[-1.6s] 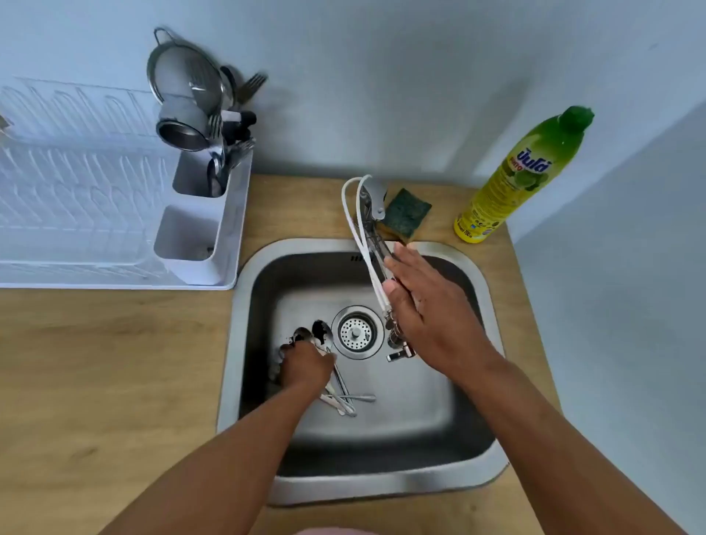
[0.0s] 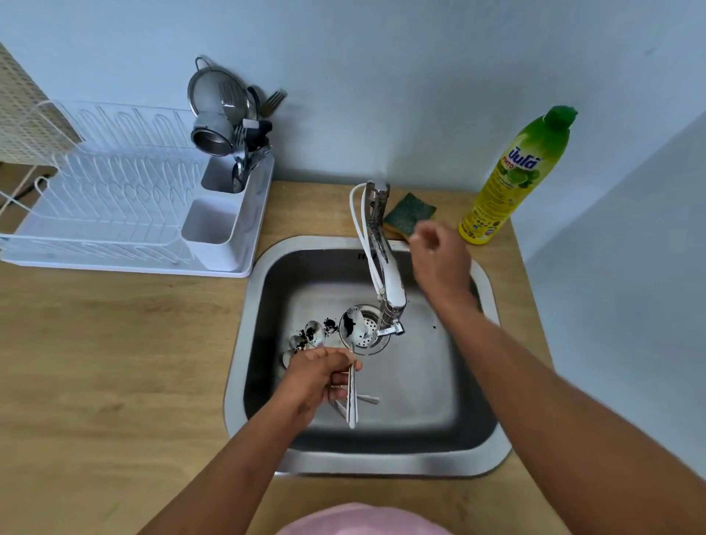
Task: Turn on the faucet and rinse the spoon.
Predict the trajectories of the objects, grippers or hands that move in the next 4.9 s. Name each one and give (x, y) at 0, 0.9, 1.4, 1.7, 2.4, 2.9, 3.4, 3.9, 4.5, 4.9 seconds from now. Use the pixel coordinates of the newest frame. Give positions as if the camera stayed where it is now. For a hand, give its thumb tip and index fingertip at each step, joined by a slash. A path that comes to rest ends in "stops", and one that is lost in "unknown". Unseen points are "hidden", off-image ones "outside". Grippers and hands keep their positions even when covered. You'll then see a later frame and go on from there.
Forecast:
large metal spoon: (351, 366) (383, 376) (392, 379) (390, 380) (383, 366) (388, 376) (377, 384) stops
left hand: (349, 360)/(352, 359) (375, 336)/(378, 329) (378, 337)/(388, 328) (381, 330)/(387, 324) (373, 324)/(380, 323) (376, 333)/(385, 329) (369, 325)/(382, 329) (374, 334)/(384, 325) (375, 338)/(377, 329) (380, 330)/(380, 330)
right hand: (412, 241)/(412, 235) (377, 349)/(372, 349) (381, 344)/(375, 349) (398, 335)/(378, 345) (385, 336)/(363, 352) (379, 336)/(373, 342) (374, 352)/(371, 345) (376, 347)/(377, 345) (376, 352)/(366, 357) (376, 356)/(366, 358)

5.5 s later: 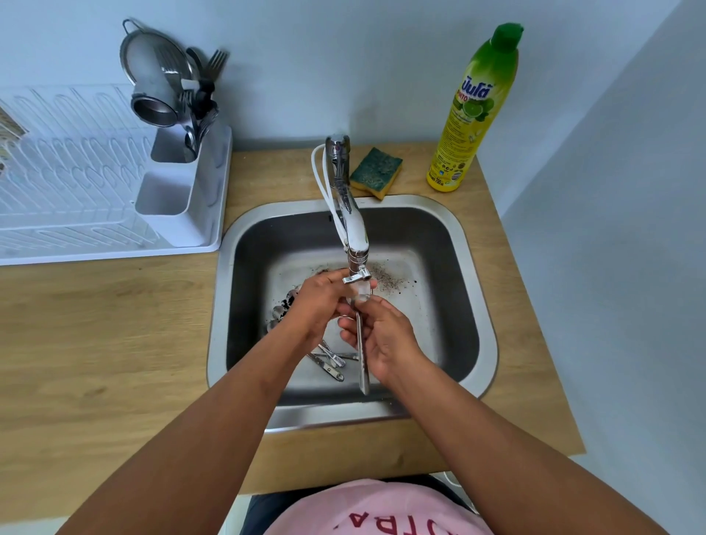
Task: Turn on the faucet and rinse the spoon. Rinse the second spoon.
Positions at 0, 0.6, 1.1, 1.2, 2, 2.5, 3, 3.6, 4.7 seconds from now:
large metal spoon: (361, 336) (362, 332) (363, 321) (365, 321) (349, 305) (409, 317) (409, 316) (394, 294) (394, 294)
metal spoon: hidden hidden hidden hidden (314, 328) (331, 309) (356, 330) (367, 325) (363, 327)
left hand: (358, 289)/(367, 278) (341, 285)/(353, 284) (343, 276)/(352, 266) (348, 274)/(356, 270) (313, 320)/(314, 336) (333, 309)/(333, 314) (355, 318)/(354, 325) (334, 295)/(337, 300) (340, 303)/(345, 287)
right hand: (353, 301)/(349, 299) (352, 293)/(353, 294) (358, 294)/(343, 307) (353, 299)/(347, 313) (353, 309)/(349, 307) (414, 328)/(410, 318) (405, 319)/(410, 312) (351, 301)/(347, 304) (355, 292)/(343, 309)

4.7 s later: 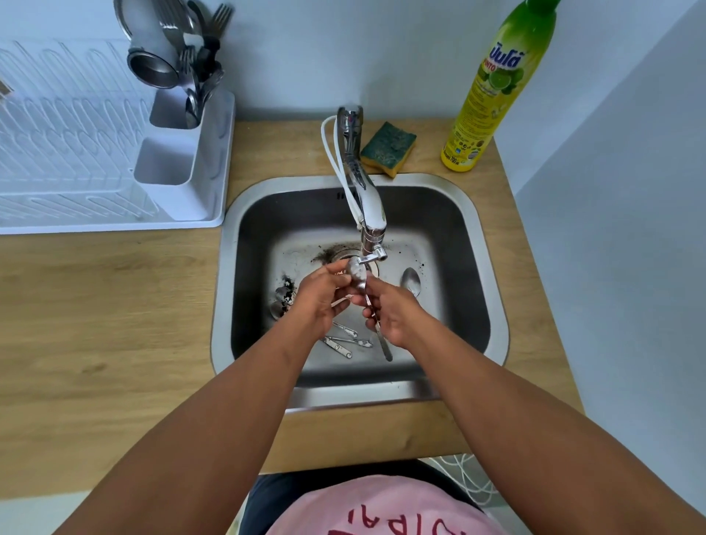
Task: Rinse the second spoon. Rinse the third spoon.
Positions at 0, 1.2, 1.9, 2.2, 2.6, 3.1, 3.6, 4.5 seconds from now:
metal spoon: (371, 309) (379, 312) (356, 293) (361, 276) (369, 285) (372, 303) (420, 292) (411, 276)
small metal spoon: (329, 319) (329, 319) (329, 319) (329, 319) (329, 319) (329, 319) (329, 319) (318, 305)
left hand: (347, 284)/(353, 268) (362, 282)/(371, 269) (352, 260)/(352, 250) (351, 246)/(352, 237) (348, 256)/(348, 251) (314, 294)/(318, 302) (328, 310)/(322, 323) (328, 308)/(327, 321)
right hand: (364, 274)/(351, 290) (361, 285)/(356, 292) (350, 279)/(347, 274) (353, 286)/(352, 286) (361, 294)/(361, 293) (359, 287)/(361, 295) (419, 293)/(413, 293) (353, 292)/(353, 292)

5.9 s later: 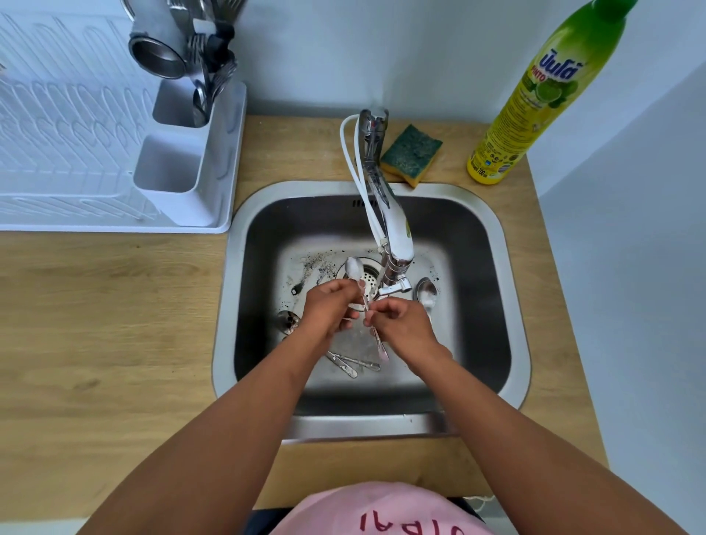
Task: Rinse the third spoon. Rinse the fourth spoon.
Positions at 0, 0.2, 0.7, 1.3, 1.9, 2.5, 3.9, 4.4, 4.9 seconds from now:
small metal spoon: (367, 309) (381, 321) (383, 338) (392, 349) (411, 340) (398, 328) (380, 313) (387, 314) (400, 316)
metal spoon: (320, 349) (320, 349) (320, 349) (320, 349) (320, 349) (320, 349) (320, 349) (318, 343) (322, 334)
left hand: (358, 292)/(363, 291) (374, 296)/(374, 292) (372, 291)/(376, 294) (365, 269)/(372, 279) (371, 290)/(383, 286) (388, 292)/(387, 283) (309, 345)/(311, 350) (312, 343)/(312, 342) (324, 329)/(322, 332)
right hand: (369, 320)/(368, 316) (377, 332)/(380, 329) (376, 340)/(378, 339) (383, 345)/(387, 359) (388, 298)/(381, 304) (385, 306)/(382, 308) (369, 289)/(366, 290) (374, 294)/(371, 296) (386, 296)/(381, 298)

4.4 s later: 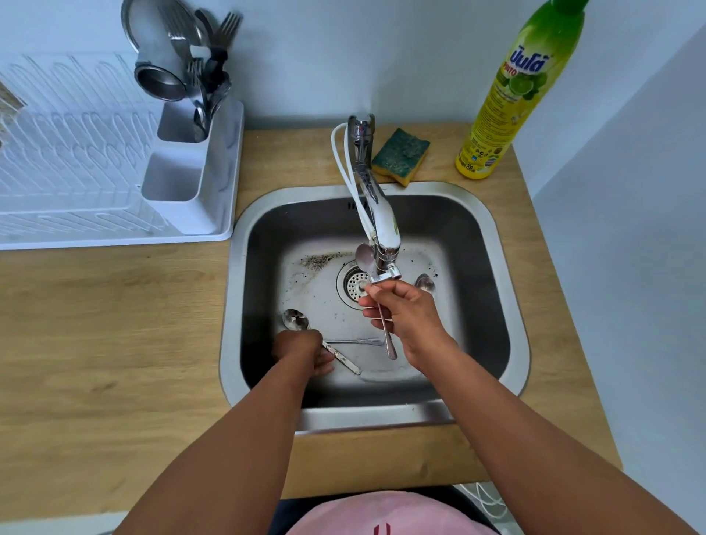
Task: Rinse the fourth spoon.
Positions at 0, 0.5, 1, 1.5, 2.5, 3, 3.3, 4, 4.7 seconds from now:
small metal spoon: (378, 301) (391, 301) (446, 319) (441, 294) stops
metal spoon: (322, 343) (326, 332) (388, 322) (390, 332) (390, 333) (380, 319) (388, 326) (399, 323) (421, 317)
left hand: (316, 344)/(316, 342) (327, 329)/(325, 332) (385, 308)/(382, 311) (378, 312)/(381, 319) (371, 273)/(378, 266) (369, 269)/(374, 276) (372, 265)/(379, 264) (334, 308)/(341, 312) (325, 334)/(327, 342)
right hand: (370, 289)/(368, 292) (382, 290)/(378, 293) (442, 315)/(441, 320) (371, 298)/(370, 308) (386, 279)/(368, 305) (369, 286)/(355, 297) (376, 287)/(369, 304) (384, 289)/(382, 290) (415, 307)/(416, 300)

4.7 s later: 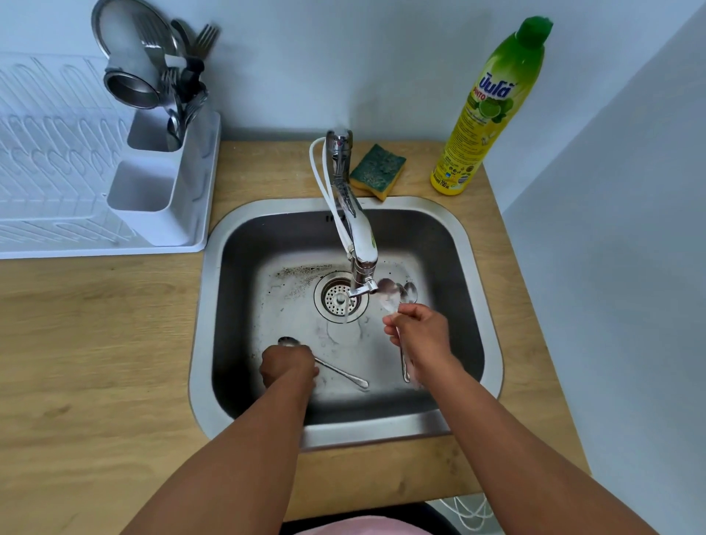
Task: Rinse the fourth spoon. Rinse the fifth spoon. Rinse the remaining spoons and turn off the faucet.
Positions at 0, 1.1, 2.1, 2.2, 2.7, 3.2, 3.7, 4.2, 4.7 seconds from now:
large metal spoon: (397, 314) (397, 314) (397, 314) (397, 314) (397, 314) (397, 314) (397, 314) (399, 324) (368, 310)
metal spoon: (415, 311) (415, 311) (415, 311) (415, 311) (415, 311) (415, 311) (415, 311) (400, 326) (370, 311)
small metal spoon: (410, 296) (410, 296) (410, 296) (410, 296) (410, 296) (410, 296) (410, 296) (403, 330) (371, 318)
metal spoon: (398, 330) (416, 316) (416, 316) (416, 316) (416, 316) (416, 316) (408, 325) (391, 333) (363, 319)
slender metal spoon: (322, 363) (362, 339) (363, 316) (355, 293) (355, 313) (359, 316) (358, 320) (347, 333) (352, 326)
left hand: (302, 348)/(304, 356) (356, 308)/(339, 298) (343, 282)/(348, 279) (338, 282)/(346, 276) (351, 284)/(361, 285) (353, 288)/(353, 287) (348, 300)/(359, 302) (343, 308)/(353, 311) (351, 306)/(355, 308)
right hand: (392, 319)/(393, 312) (363, 344)/(344, 337) (352, 298)/(342, 304) (346, 287)/(339, 286) (349, 314)/(338, 311) (358, 340)/(350, 337) (393, 326)/(415, 320) (393, 341)/(394, 333) (354, 316)/(342, 312)

